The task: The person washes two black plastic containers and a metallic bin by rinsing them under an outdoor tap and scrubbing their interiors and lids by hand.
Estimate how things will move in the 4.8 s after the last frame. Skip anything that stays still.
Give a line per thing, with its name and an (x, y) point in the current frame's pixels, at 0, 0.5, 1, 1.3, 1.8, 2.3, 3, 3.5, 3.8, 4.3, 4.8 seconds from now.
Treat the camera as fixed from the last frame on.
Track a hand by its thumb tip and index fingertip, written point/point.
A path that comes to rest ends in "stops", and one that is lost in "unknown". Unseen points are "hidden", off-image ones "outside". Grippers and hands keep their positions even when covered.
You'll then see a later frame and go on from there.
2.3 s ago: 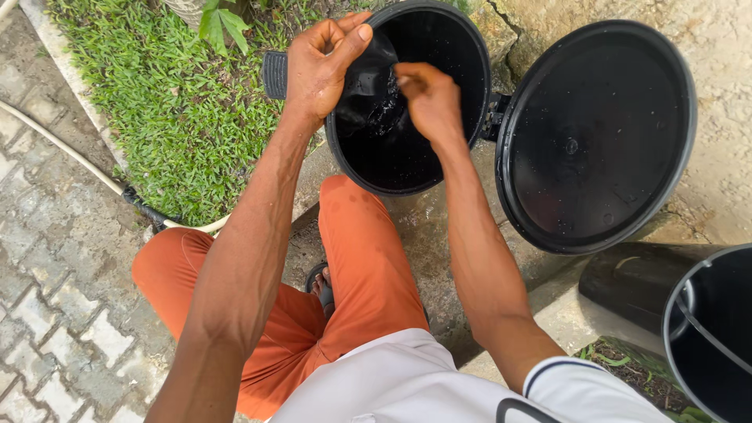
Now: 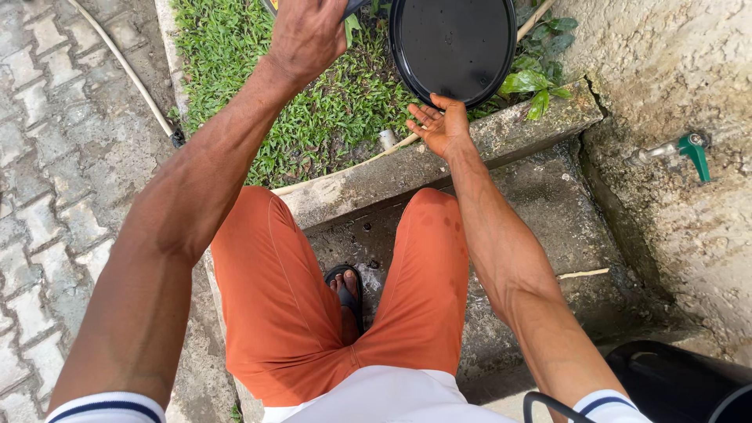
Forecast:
steel pedal bin with hinged lid: hidden hidden (466, 79) (469, 68) (489, 77) (478, 87) (379, 45) (405, 24) (449, 40) (496, 46) (515, 39)
green tap handle: (696, 155) (696, 155) (696, 155) (696, 155) (696, 155) (696, 155) (696, 155) (696, 155) (714, 167) stops
right hand: (434, 95)/(429, 99) (480, 109)/(480, 101) (474, 153)/(458, 147) (479, 150)/(463, 144) (490, 171)/(476, 163) (522, 206)/(518, 187) (623, 268)/(645, 240) (676, 232)/(670, 227) (736, 192)/(745, 183) (743, 195)/(734, 189) (734, 201)/(724, 186)

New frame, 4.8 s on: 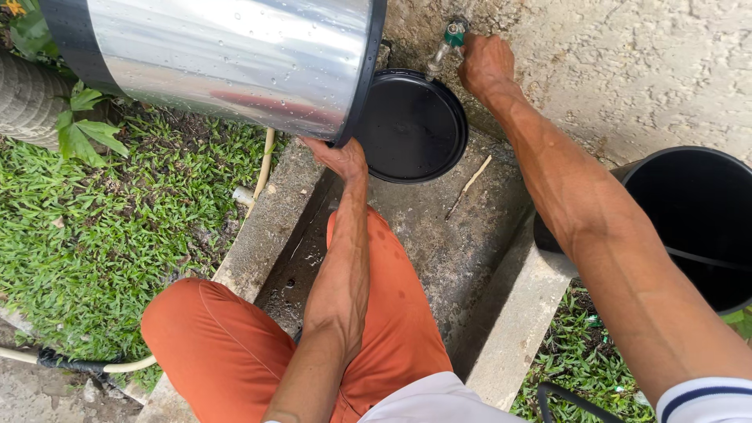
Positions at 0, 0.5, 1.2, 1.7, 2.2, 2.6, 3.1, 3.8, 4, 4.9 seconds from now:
steel pedal bin with hinged lid: (223, 59) (218, 52) (215, 51) (207, 56) (209, 64) (150, 80) (156, 77) (137, 81) (138, 77) (110, 84)
green tap handle: (456, 38) (458, 37) (458, 38) (460, 40) (473, 45) stops
left hand: (339, 122)/(298, 122) (337, 119)/(296, 119) (336, 118)/(301, 115) (331, 118)/(300, 116) (327, 137)/(308, 133) (306, 128)/(308, 128) (304, 129)/(286, 127) (296, 129)/(289, 129) (295, 129)/(280, 128) (279, 129)/(270, 131)
right hand: (480, 55)/(469, 49) (474, 56)/(468, 51) (474, 61)/(468, 52) (472, 56)/(467, 48) (447, 81)/(459, 47) (360, 143)/(360, 108) (365, 168)/(354, 138) (341, 139)/(337, 103) (347, 133)/(342, 103) (381, 98)/(374, 73)

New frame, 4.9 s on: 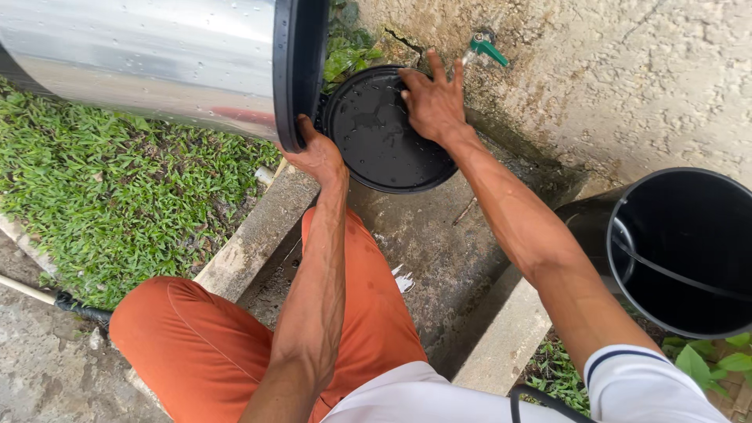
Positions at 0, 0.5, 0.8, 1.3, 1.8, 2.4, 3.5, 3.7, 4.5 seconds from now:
steel pedal bin with hinged lid: (159, 59) (150, 76) (158, 75) (165, 84) (172, 71) (187, 56) (185, 53) (199, 56) (260, 56)
left hand: (304, 117)/(296, 118) (299, 103)/(299, 101) (304, 108)/(303, 106) (310, 112)/(311, 110) (313, 109)/(306, 110) (312, 114)/(308, 113) (309, 115)/(287, 113) (312, 117)/(287, 110) (322, 105)/(263, 105)
right hand: (405, 98)/(401, 74) (415, 175)/(398, 162) (383, 185)/(361, 161) (359, 129)/(354, 97) (371, 105)/(385, 72) (372, 172)/(361, 142) (459, 140)/(472, 124) (505, 83)/(516, 58) (446, 153)/(455, 135)

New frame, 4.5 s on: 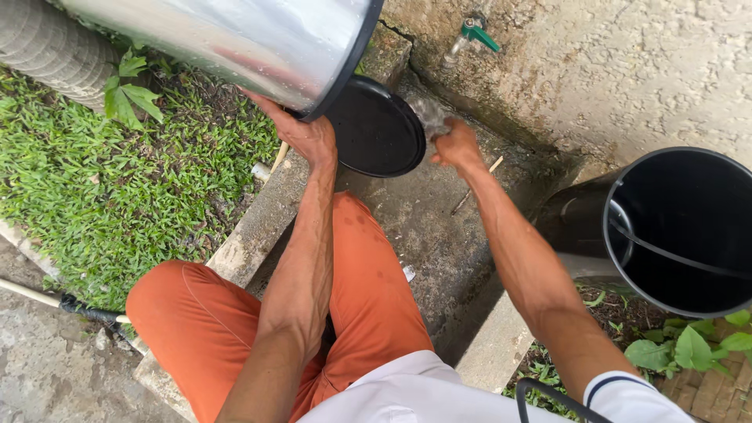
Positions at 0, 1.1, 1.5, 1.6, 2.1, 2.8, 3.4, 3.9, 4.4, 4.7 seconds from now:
steel pedal bin with hinged lid: (241, 41) (228, 18) (226, 12) (219, 9) (215, 9) (227, 18) (181, 32) (166, 35) (181, 38) (236, 30)
green tap handle: (479, 36) (469, 28) (462, 29) (461, 27) (459, 28) (472, 26) stops
left hand: (307, 91)/(247, 92) (331, 101)/(289, 92) (333, 99)/(297, 88) (331, 97)/(297, 88) (329, 96)/(295, 87) (329, 103)/(304, 94) (315, 95)/(313, 94) (302, 92)/(289, 88) (301, 81)/(264, 77) (243, 55)/(162, 52)
right hand: (436, 137)/(445, 119) (491, 35)/(484, 40) (481, 33)/(478, 42) (484, 36)/(478, 47) (484, 40)/(475, 50) (478, 54)/(485, 21) (391, 99)/(420, 66) (377, 106)/(394, 71) (439, 123)/(457, 89) (376, 96)/(381, 61)

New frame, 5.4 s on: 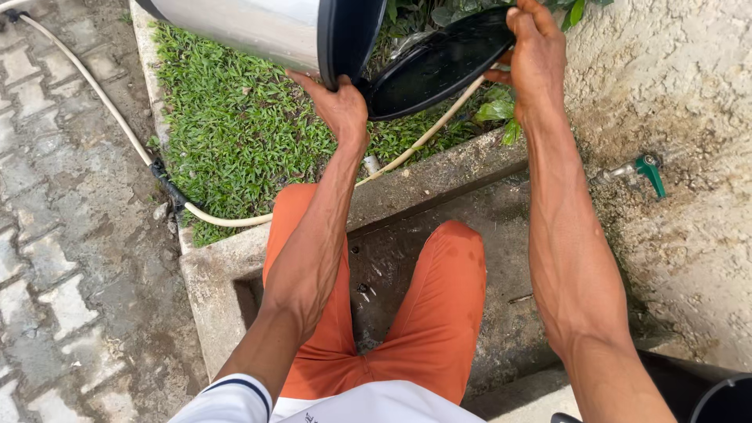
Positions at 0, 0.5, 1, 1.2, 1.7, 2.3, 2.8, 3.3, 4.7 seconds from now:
steel pedal bin with hinged lid: (282, 33) (276, 66) (317, 65) (316, 63) (314, 64) (396, 91) (398, 97) (382, 61) (393, 79)
left hand: (344, 79)/(287, 71) (328, 86)/(318, 83) (327, 81)/(350, 79) (330, 80)/(360, 80) (337, 78)/(368, 75) (376, 74)/(339, 71) (385, 68)/(368, 65) (323, 61)/(311, 62) (303, 70)/(318, 71)
right hand: (518, 21)/(514, 3) (463, 43)/(477, 8) (400, 51)/(411, 24) (386, 55)/(397, 20) (382, 50)/outside outside outside/(403, 6) (504, 59)/(517, 39) (468, 18)/(465, 38)

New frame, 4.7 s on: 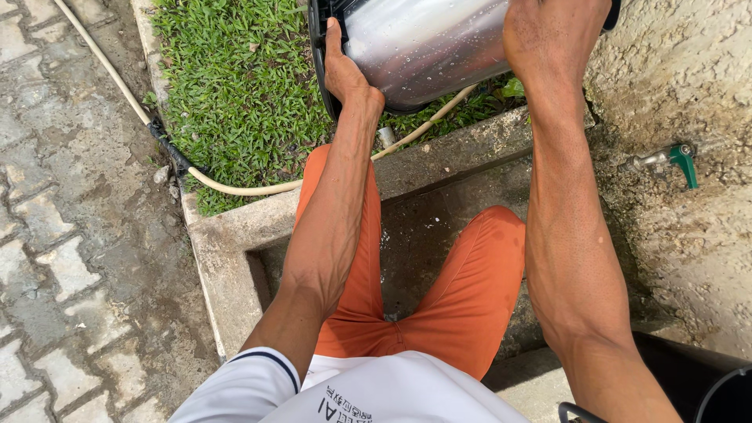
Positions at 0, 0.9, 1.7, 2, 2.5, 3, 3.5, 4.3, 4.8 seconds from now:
steel pedal bin with hinged lid: (435, 41) (431, 43) (377, 44) (276, 78) (148, 149) (149, 147) (146, 138) (191, 179) (191, 179)
left hand: (335, 26)/(347, 29) (337, 28)/(347, 33) (294, 13)/(292, 26) (237, 46)/(235, 34) (221, 198)/(223, 179) (250, 222)/(232, 193) (265, 218)/(228, 179) (156, 197)/(122, 191) (553, 169)/(557, 123)
right hand: outside outside/(520, 4) (478, 54)/(492, 21) (431, 46)/(434, 11) (289, 119)/(285, 78) (264, 136)/(260, 104) (255, 181)/(259, 113) (254, 180)/(268, 103) (602, 225)/(645, 208)

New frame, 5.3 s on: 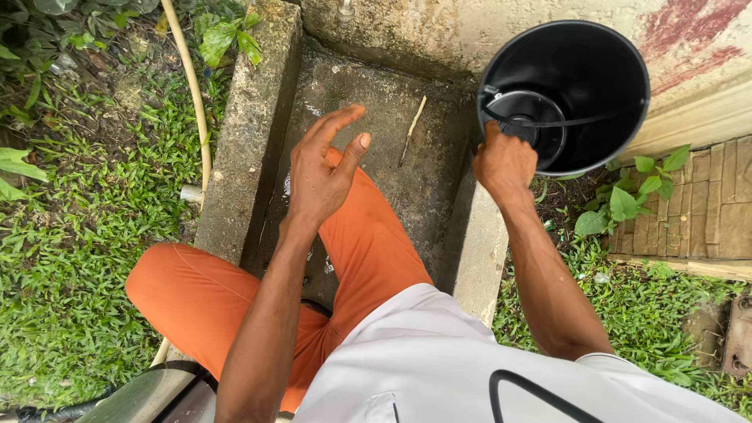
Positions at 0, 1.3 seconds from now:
black plastic bucket with handle: (560, 100) (326, 87)
left hand: (369, 139)/(362, 112) (314, 126)/(308, 132)
right hand: (486, 151)/(491, 134) (359, 0)/outside

